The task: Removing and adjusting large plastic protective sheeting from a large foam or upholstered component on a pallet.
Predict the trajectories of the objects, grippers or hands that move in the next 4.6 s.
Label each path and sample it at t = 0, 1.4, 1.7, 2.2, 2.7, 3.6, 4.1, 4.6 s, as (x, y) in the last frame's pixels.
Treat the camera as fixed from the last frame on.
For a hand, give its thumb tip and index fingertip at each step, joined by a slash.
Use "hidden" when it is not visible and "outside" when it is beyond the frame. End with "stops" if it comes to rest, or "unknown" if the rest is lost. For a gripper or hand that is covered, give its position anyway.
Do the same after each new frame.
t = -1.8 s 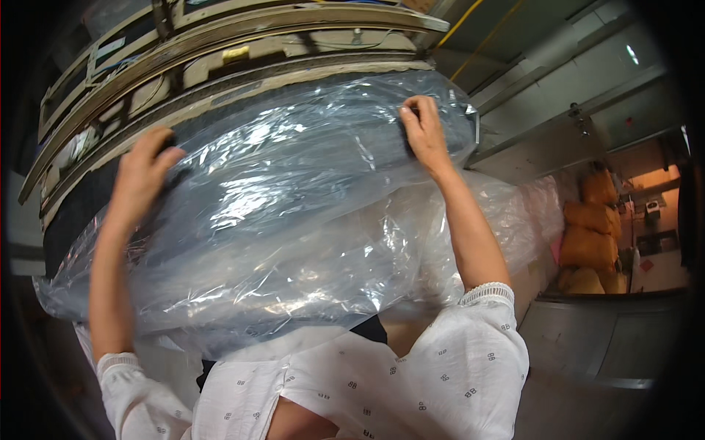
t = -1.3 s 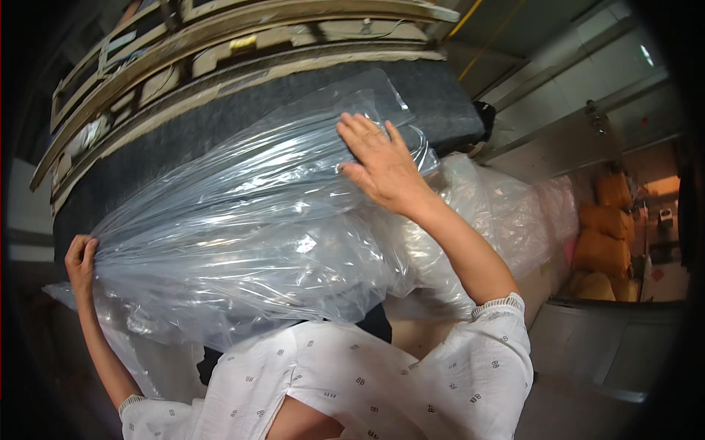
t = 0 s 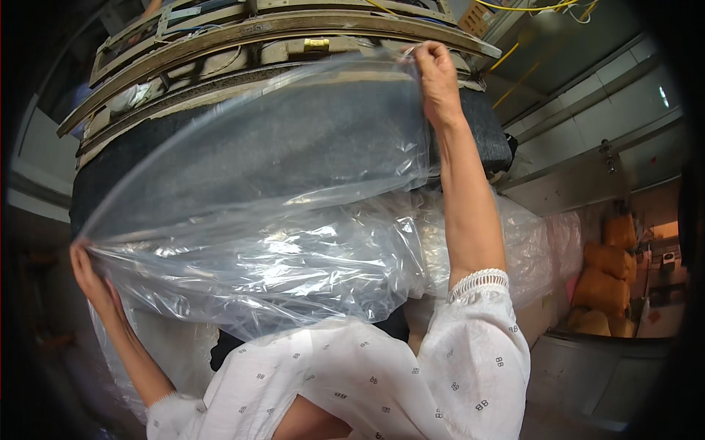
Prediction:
large clear plastic sheet: (270, 220) (271, 167) (274, 187) (277, 210) (247, 245) (362, 175) (311, 181) (308, 180)
left hand: (79, 249)/(81, 237) (96, 140)/(99, 135) (95, 170)/(91, 161) (350, 265)/(348, 256) (43, 272)/(30, 258) (128, 156)/(126, 155) (56, 224)/(53, 220) unknown
right hand: (410, 49)/(409, 51) (406, 69)/(419, 80) (410, 95)/(411, 96) (435, 111)/(434, 110) (374, 183)/(369, 186) (590, 136)/(591, 132) (474, 108)/(487, 112) (490, 114)/(509, 104)

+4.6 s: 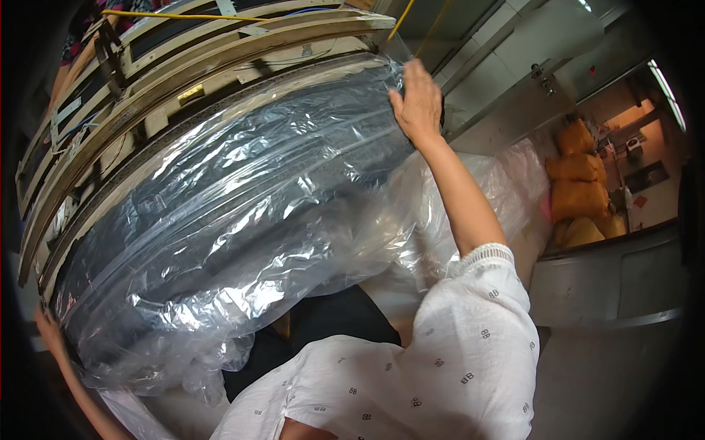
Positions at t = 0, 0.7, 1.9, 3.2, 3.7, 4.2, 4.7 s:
large clear plastic sheet: (248, 225) (292, 211) (427, 243) (159, 328) (142, 329) (129, 341) (133, 332)
right hand: (410, 90)/(427, 72) (408, 195)/(408, 201) (449, 274)/(450, 269) (164, 304)/(135, 278) (161, 302)/(126, 264) (162, 279)/(172, 278) (184, 275)/(185, 268)

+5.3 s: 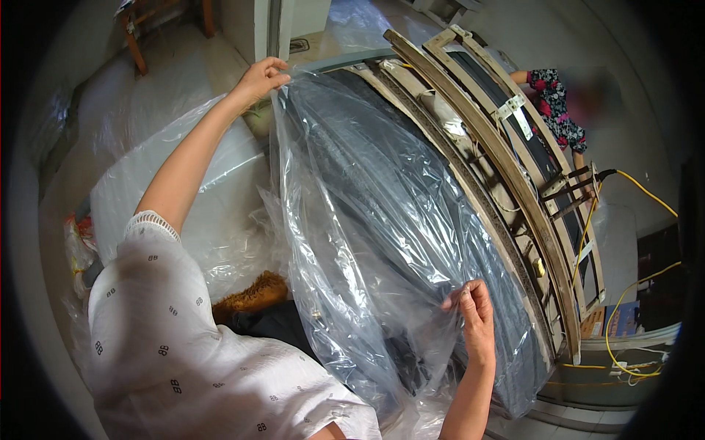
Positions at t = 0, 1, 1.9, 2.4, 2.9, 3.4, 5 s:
large clear plastic sheet: (369, 231) (399, 302) (403, 333) (399, 333) (436, 299) (422, 271) (451, 338)
left hand: (288, 77)/(288, 71) (296, 40)/(295, 35) (196, 19)/(192, 21) (133, 70)/(136, 68) (301, 29)/(299, 28) (373, 64)/(371, 65) (376, 75)/(385, 64)
right hand: (465, 293)/(462, 297) (415, 434)/(417, 432) (517, 372)/(530, 360) (520, 338)/(529, 332) (566, 360)/(573, 358) (554, 369)/(555, 370) (513, 385)/(527, 380)

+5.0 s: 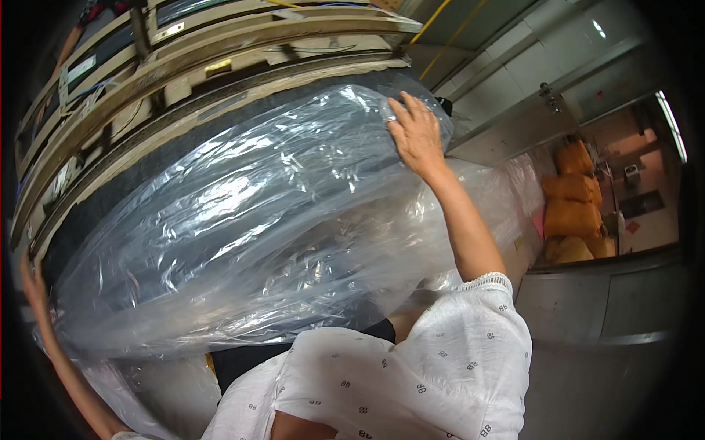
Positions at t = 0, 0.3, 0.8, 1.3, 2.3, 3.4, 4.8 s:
large clear plastic sheet: (259, 225) (281, 226) (278, 255) (243, 250) (208, 217) (175, 244) (187, 207)
left hand: (34, 261)/(26, 248) (109, 227)/(105, 225) (69, 382)/(63, 376) (49, 341)/(44, 329) (39, 230)/(42, 236) (183, 134)/(174, 129) (54, 204)/(54, 206)
right hand: (394, 125)/(397, 103) (414, 106)/(416, 92) (366, 136)/(366, 122) (391, 49)/(387, 49) (368, 46)/(376, 52) (271, 212)/(237, 188) (353, 65)/(357, 66)

